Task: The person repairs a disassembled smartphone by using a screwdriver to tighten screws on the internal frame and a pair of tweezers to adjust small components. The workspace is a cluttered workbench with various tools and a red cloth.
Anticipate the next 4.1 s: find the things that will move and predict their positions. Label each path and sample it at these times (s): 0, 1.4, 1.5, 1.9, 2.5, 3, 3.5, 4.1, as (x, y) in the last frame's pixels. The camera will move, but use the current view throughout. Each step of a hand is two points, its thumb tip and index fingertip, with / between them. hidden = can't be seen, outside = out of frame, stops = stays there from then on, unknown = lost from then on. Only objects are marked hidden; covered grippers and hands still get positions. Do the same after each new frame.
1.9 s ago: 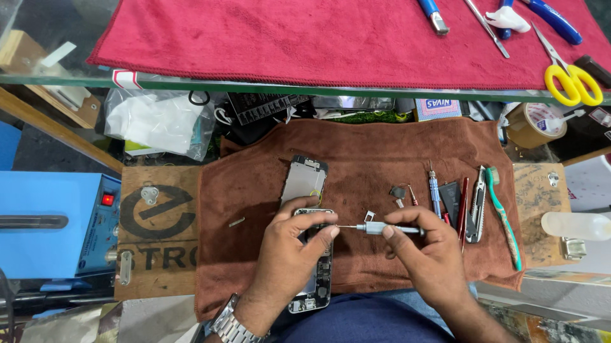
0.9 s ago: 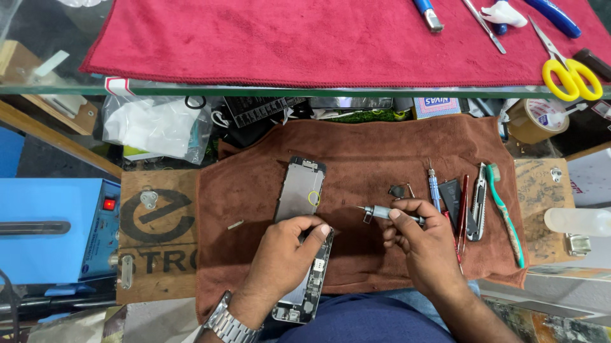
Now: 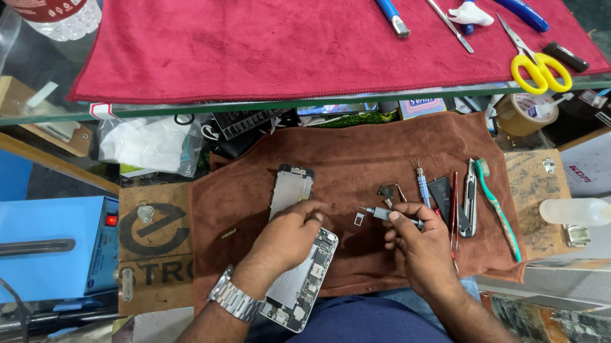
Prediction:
opened smartphone body: (300, 278) (315, 296) (322, 286) (371, 266) (380, 271) (382, 272) (379, 277) (372, 280)
gray precision screwdriver: (389, 215) (407, 228) (399, 237) (437, 259) (443, 256) (446, 254) (439, 262) (425, 262)
left hand: (319, 216)/(322, 205) (323, 249)/(319, 247) (312, 237)/(310, 225) (317, 245)/(313, 219) (324, 254)/(325, 241) (323, 256)/(325, 243) (322, 258)/(323, 254) (319, 260)/(320, 260)
right hand: (394, 214)/(393, 209) (402, 212)/(391, 222) (386, 229)/(377, 236) (391, 278)/(392, 259) (402, 279)/(403, 262) (407, 278)/(408, 261) (398, 282)/(400, 268) (392, 286)/(393, 272)

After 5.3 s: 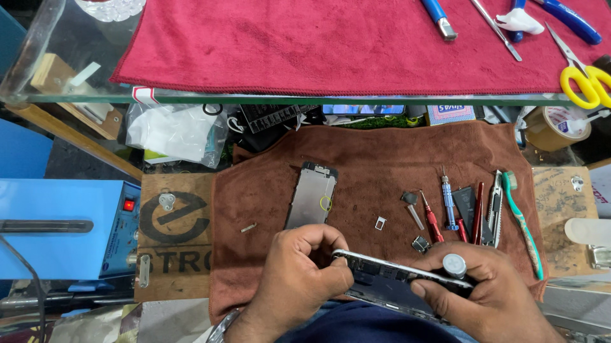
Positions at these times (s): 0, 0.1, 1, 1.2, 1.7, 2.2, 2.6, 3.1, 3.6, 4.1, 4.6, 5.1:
opened smartphone body: (401, 288) (402, 288) (351, 256) (345, 283) (362, 295) (317, 235) (280, 215) (281, 213) (287, 212) (295, 216) (298, 219) (301, 223)
gray precision screwdriver: (453, 267) (454, 265) (465, 254) hidden hidden hidden hidden (413, 268) (420, 194) (412, 194) (412, 196) (410, 199)
left hand: (346, 266)/(347, 265) (348, 265)/(348, 263) (328, 228)/(345, 226) (330, 238)/(350, 238) (331, 243)/(393, 259) (283, 215)/(323, 195) (240, 200)/(286, 173) (242, 199)/(289, 170) (244, 197)/(300, 169) (257, 204)/(312, 177) (262, 208)/(317, 182) (313, 246)/(323, 189)
right hand: (419, 291)/(415, 278) (418, 290)/(417, 277) (430, 288)/(430, 256) outside (373, 338)/(358, 324) (381, 301)/(361, 310) (408, 291)/(387, 318) (425, 217)/(397, 256) (412, 203)/(441, 169) (405, 203)/(431, 170) (404, 204)/(429, 169) (406, 203)/(427, 153)

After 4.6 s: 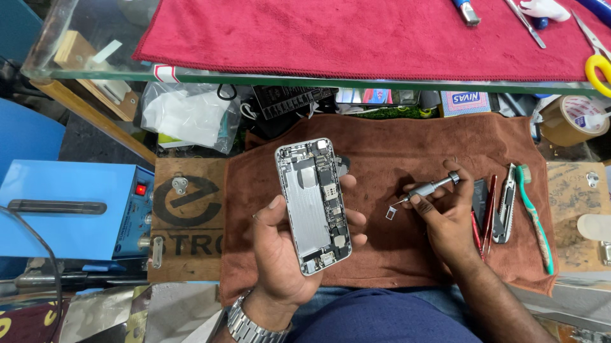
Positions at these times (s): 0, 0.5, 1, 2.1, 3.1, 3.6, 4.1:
opened smartphone body: (313, 207) (315, 212) (314, 211) (315, 247) (340, 267) stops
gray precision screwdriver: (426, 190) (425, 192) (416, 199) stops
red tweezers: (490, 213) (490, 213) hidden (531, 251) (467, 309) (469, 307) (475, 308)
left hand: (278, 194)/(332, 171) (326, 235)/(337, 178) (336, 230)/(330, 178) (346, 258)/(308, 186) (376, 273)/(362, 217) (380, 275)/(363, 220) (380, 273)/(365, 222)
right hand: (416, 199)/(442, 164) (418, 199)/(441, 149) (466, 199)/(468, 190) (551, 262)/(537, 240) (439, 299)/(467, 298) (447, 298)/(474, 294) (453, 291)/(476, 285)

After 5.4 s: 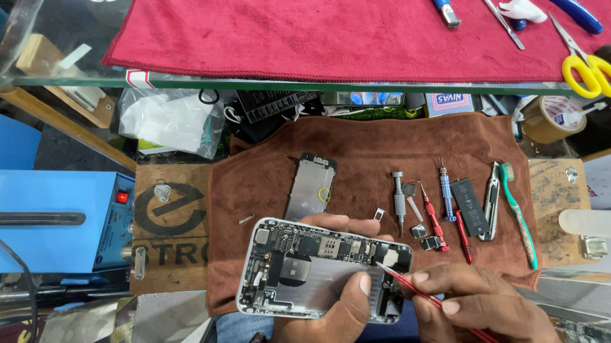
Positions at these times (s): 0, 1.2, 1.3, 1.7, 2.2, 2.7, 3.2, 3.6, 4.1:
opened smartphone body: (324, 272) (363, 231) (371, 235) (371, 294) (373, 294) (371, 294) (370, 295) (372, 296) (375, 302)
red tweezers: (445, 308) (499, 273) (507, 267) (487, 296) (471, 314) (469, 311) (467, 311) (466, 309) (447, 319)
left hand: (363, 274)/(341, 222) (327, 239)/(315, 196) (340, 242)/(327, 212) (364, 293)/(375, 252) (370, 296)/(383, 263) (367, 297)/(381, 260) (366, 298)/(381, 263) (369, 294)/(379, 270) (369, 292)/(373, 284)
right hand: (420, 298)/(451, 298) (453, 263)/(476, 263) (456, 259)/(478, 258) (433, 286)/(452, 280) (422, 291)/(452, 299) (413, 288)/(438, 297) (413, 291)/(435, 299) (415, 296)/(441, 299) (429, 324)/(447, 321)

